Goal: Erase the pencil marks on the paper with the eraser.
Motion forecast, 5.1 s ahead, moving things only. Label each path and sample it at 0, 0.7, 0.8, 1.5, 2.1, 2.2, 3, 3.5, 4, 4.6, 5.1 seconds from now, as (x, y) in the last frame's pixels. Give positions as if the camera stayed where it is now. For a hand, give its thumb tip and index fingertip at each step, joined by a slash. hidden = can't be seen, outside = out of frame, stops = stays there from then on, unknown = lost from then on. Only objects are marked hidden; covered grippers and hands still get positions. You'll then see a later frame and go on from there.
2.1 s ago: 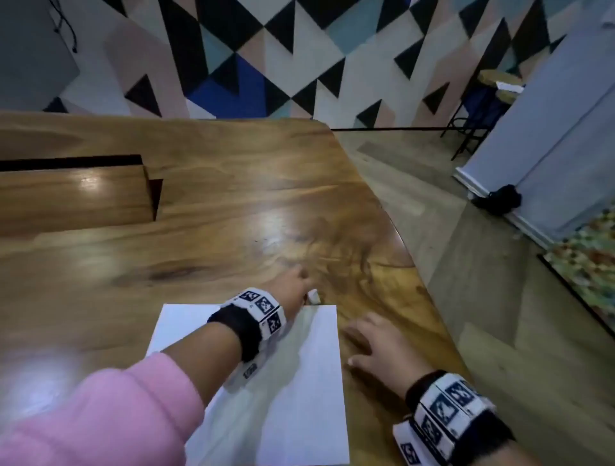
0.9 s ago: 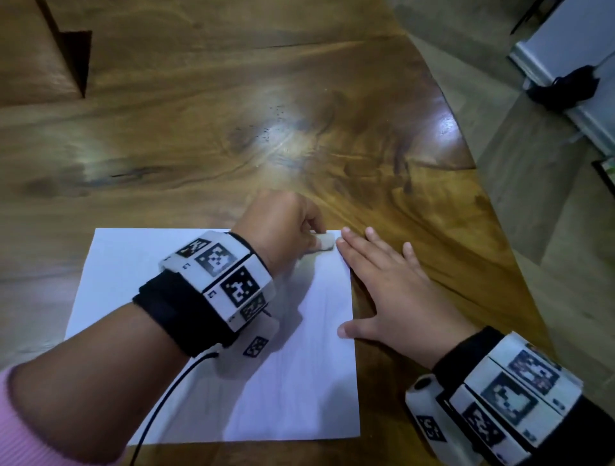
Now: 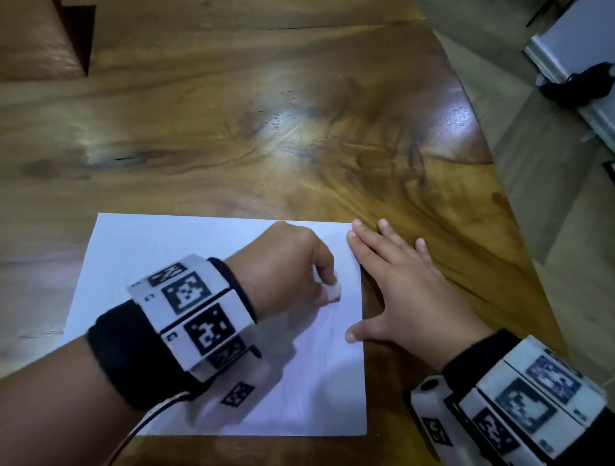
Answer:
small white eraser: (332, 291) (333, 277) (329, 305) (323, 306) (322, 246) (323, 229) (317, 241) (313, 239) (321, 281) (319, 246) (316, 259)
left hand: (333, 281)/(340, 275) (344, 268)/(341, 265) (339, 300)/(340, 291) (329, 314)/(334, 295) (324, 253)/(323, 245) (326, 229)/(324, 222) (316, 234)/(319, 226) (316, 238)/(313, 236) (325, 275)/(322, 270) (325, 243)/(322, 238) (320, 258)/(311, 257)
right hand: (337, 339)/(344, 220) (335, 348)/(346, 220) (335, 348)/(346, 221) (326, 340)/(341, 220) (321, 338)/(337, 215) stops

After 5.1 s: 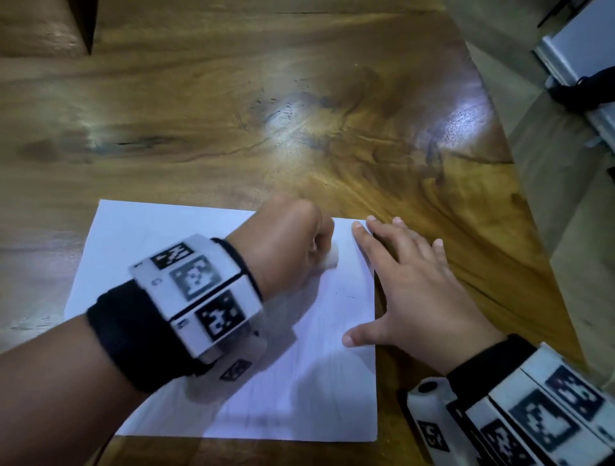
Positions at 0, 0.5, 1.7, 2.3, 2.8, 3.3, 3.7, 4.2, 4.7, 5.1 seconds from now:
small white eraser: (330, 257) (314, 293) (321, 261) (315, 251) (310, 238) (305, 287) (314, 250) (318, 269) (301, 303) (296, 315)
left hand: (333, 255)/(324, 254) (326, 290)/(313, 286) (327, 254)/(325, 247) (326, 250)/(317, 243) (313, 233)/(309, 230) (314, 275)/(310, 271) (318, 250)/(317, 244) (315, 263)/(315, 263) (308, 299)/(301, 293) (297, 306)/(299, 300)
right hand: (333, 342)/(352, 212) (332, 341)/(352, 211) (315, 322)/(332, 207) stops

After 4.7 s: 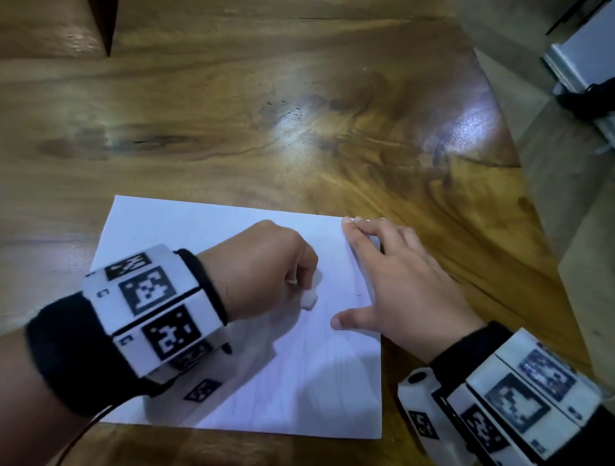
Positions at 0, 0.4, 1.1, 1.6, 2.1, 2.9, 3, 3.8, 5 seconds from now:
small white eraser: (308, 300) (303, 312) (299, 300) (296, 225) (299, 227) (291, 255) (280, 298) (274, 271) (279, 235)
left hand: (315, 296)/(309, 289) (304, 303)/(306, 297) (309, 291)/(297, 289) (301, 228)/(298, 221) (301, 225)/(298, 223) (295, 251)/(283, 251) (285, 291)/(280, 287) (275, 275)/(270, 263) (286, 230)/(281, 227)
right hand: (321, 320)/(340, 208) (321, 320)/(340, 208) (322, 319)/(339, 209) (301, 307)/(321, 207) (302, 307)/(322, 206) (301, 307)/(321, 205) (301, 307)/(321, 205) (300, 308)/(311, 211) (295, 315)/(311, 213)

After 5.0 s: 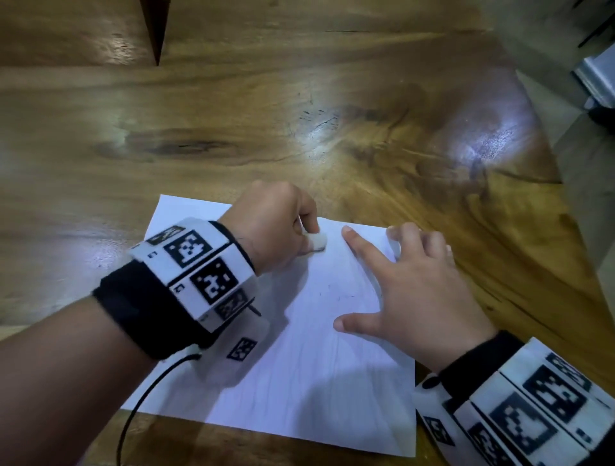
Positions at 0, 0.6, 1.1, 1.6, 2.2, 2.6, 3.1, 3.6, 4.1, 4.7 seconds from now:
small white eraser: (316, 241) (316, 304) (312, 309) (308, 309) (315, 232) (307, 243) (299, 287) (302, 275) (294, 299) (309, 257)
left hand: (323, 237)/(318, 234) (327, 300)/(311, 298) (328, 303)/(317, 298) (320, 304)/(311, 304) (313, 232)/(319, 228) (314, 240)/(312, 239) (294, 274)/(304, 276) (294, 270)/(304, 268) (289, 292)/(300, 289) (300, 251)/(315, 253)
right hand: (329, 322)/(348, 221) (328, 322)/(347, 220) (325, 317)/(346, 218) (320, 321)/(344, 222) (311, 330)/(326, 217) stops

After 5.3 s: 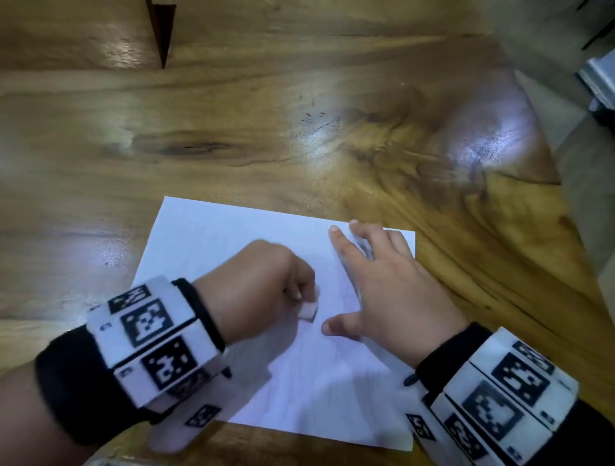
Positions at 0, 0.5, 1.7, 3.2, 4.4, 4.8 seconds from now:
small white eraser: (307, 309) (314, 261) (299, 302) (374, 250) (364, 250) (366, 267)
white sheet of paper: (268, 314) (268, 314) (268, 315) (267, 256) stops
left hand: (303, 301)/(315, 303) (320, 256)/(320, 256) (309, 305)/(308, 286) (376, 245)/(379, 241) (370, 237)/(371, 232) (374, 255)/(374, 251)
right hand: (311, 327)/(325, 218) (311, 327)/(324, 218) (373, 275)/(396, 231) (365, 322)/(390, 213) (366, 328)/(387, 214) (366, 329)/(387, 215)

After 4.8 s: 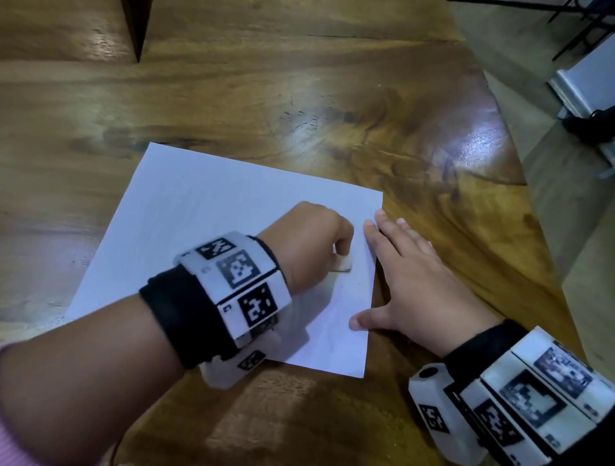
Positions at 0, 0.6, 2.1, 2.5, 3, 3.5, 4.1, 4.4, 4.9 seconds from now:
small white eraser: (342, 262) (328, 354) (320, 269) (314, 322) (322, 347) (309, 292) (311, 268) (312, 306) (311, 298)
left hand: (350, 251)/(349, 247) (329, 345)/(334, 350) (322, 259)/(327, 254) (304, 313)/(314, 316) (319, 334)/(330, 339) (306, 277)/(313, 278) (320, 262)/(316, 262) (311, 292)/(320, 296) (323, 292)/(318, 287)
right hand: (342, 324)/(363, 212) (346, 340)/(365, 214) stops

